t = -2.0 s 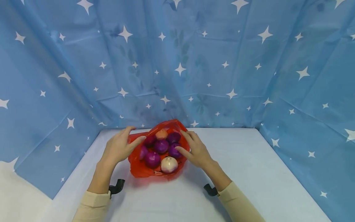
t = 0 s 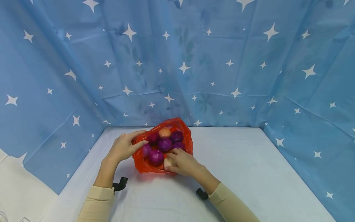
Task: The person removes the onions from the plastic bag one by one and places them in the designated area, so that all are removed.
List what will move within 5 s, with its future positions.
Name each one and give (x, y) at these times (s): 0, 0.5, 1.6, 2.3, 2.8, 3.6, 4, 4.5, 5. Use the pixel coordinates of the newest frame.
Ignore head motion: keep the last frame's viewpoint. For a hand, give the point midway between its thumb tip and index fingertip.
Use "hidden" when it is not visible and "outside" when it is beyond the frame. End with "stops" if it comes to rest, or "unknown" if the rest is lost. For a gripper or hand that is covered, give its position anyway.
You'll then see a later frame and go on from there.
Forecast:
white onion: (170, 163) (170, 163) (181, 136) (198, 127) (203, 129) (209, 133) (209, 135) (212, 136) (227, 137)
left hand: (149, 138) (150, 137) (144, 139) (142, 141) (142, 140) stops
right hand: (168, 163) (168, 164) (181, 137) (199, 127) (202, 128) (210, 131) (211, 133) (214, 135) (230, 135)

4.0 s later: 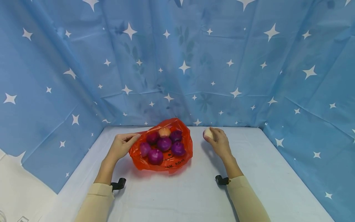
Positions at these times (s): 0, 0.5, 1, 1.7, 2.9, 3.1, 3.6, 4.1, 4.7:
white onion: (209, 134) (212, 136) (227, 137) (240, 140) (245, 141) stops
right hand: (211, 133) (214, 135) (230, 135) (243, 138) (250, 139) (249, 139) (240, 126) (219, 119) (200, 124)

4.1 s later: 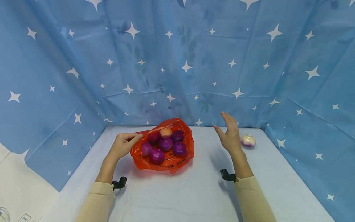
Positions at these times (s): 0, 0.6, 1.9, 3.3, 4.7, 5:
right hand: (221, 120) (201, 124) (172, 147) (172, 147) (177, 147) (178, 148)

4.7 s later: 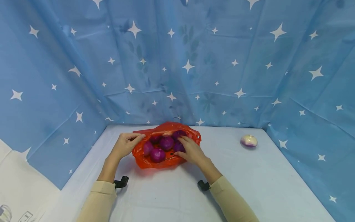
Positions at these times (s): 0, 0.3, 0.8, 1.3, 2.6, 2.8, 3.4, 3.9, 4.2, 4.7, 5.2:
purple onion: (180, 147) (180, 148) (180, 148) (181, 149) (180, 142) (180, 138) (188, 132) (196, 127) (204, 125) (215, 129) (222, 130)
right hand: (179, 146) (179, 147) (179, 147) (180, 149) (179, 143) (181, 139) (187, 133) (197, 127) (204, 125) (216, 127) (223, 128)

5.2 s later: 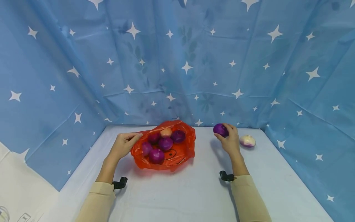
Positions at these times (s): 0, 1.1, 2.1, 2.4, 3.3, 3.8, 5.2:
purple onion: (221, 131) (228, 134) (231, 138) (231, 139) (232, 140) stops
right hand: (222, 129) (230, 133) (234, 136) (234, 137) (234, 138) (234, 139) (225, 127)

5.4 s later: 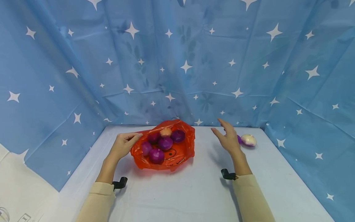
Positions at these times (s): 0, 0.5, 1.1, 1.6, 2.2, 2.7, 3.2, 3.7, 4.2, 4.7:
right hand: (218, 124) (205, 124) (191, 130) (175, 140) (163, 145) (156, 152) (156, 154) stops

